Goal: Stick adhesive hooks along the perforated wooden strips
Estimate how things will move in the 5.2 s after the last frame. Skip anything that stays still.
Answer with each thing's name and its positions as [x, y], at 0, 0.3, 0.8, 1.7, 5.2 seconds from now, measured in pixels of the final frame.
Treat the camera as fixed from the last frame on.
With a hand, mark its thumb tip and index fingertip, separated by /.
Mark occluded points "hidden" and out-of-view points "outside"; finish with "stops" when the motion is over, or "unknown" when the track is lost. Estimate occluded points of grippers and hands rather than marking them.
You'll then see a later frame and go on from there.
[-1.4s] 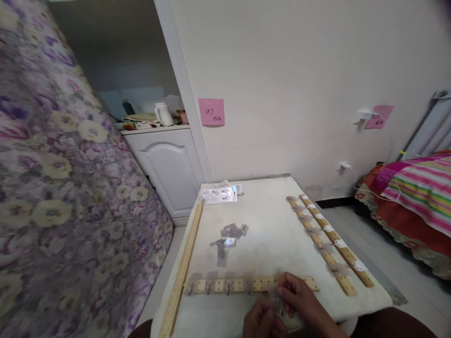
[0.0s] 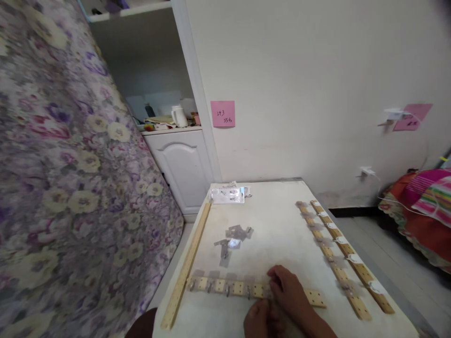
right hand: [276, 282]/[270, 277] [276, 285]/[270, 277] [274, 288]/[272, 281] [271, 289]/[268, 271] [292, 266]/[294, 270]

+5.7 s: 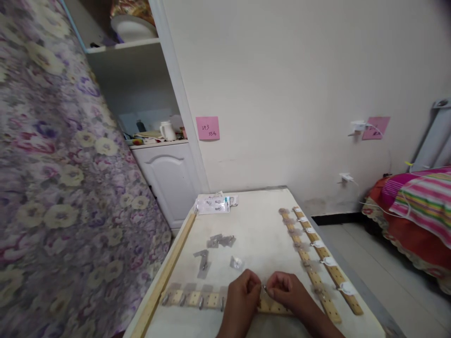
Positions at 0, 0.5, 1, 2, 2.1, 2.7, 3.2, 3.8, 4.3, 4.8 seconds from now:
clear adhesive hook: [264, 288] [255, 287] [265, 303] stops
left hand: [257, 286]/[260, 288] [250, 286]/[247, 288] [263, 306]/[256, 309] [263, 309]/[262, 321] [263, 310]/[262, 322] [262, 311]/[262, 322] [262, 312]/[262, 323] [262, 311]/[263, 322] [265, 313]/[266, 328] [259, 318]/[257, 331]
right hand: [267, 292]/[270, 293] [268, 279]/[270, 284] [266, 287]/[269, 290] [264, 293]/[260, 292] [265, 294]/[260, 291] [270, 294]/[264, 289] [268, 301]/[265, 292] [268, 304]/[265, 291] [266, 305]/[262, 287] [274, 272]/[273, 267]

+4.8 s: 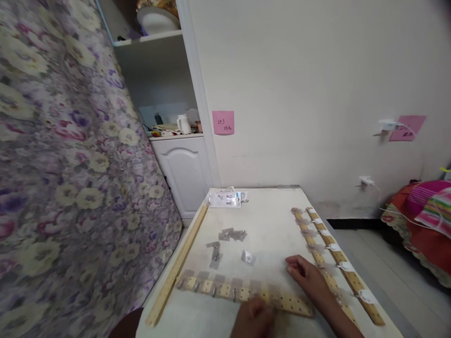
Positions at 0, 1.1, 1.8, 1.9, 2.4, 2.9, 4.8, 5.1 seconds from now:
clear adhesive hook: [249, 257] [261, 263] [274, 272] [274, 272] [278, 283] [285, 291] [297, 302] [296, 303]
left hand: [272, 310]/[270, 322] [255, 272]/[259, 282] [268, 277]/[264, 283] [271, 278]/[263, 282] [267, 291]/[274, 290] [274, 298]/[280, 303] [301, 316]/[302, 323] [300, 313]/[300, 324]
right hand: [287, 268]/[286, 264] [284, 269]/[283, 268] [284, 271]/[281, 270] [283, 272]/[280, 271] [289, 264]/[280, 276] [285, 284]/[282, 285] [294, 290]/[297, 293] [295, 292]/[297, 296]

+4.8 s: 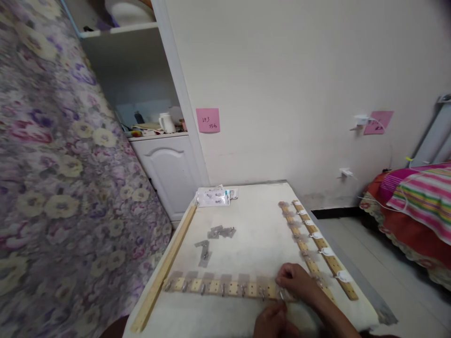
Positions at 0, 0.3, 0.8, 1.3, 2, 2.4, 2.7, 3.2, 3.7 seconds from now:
right hand: [280, 281]/[282, 284] [281, 283]/[283, 286] [284, 282]/[285, 285] [284, 283]/[283, 283] [282, 286]/[283, 284] [282, 287]/[283, 283] stops

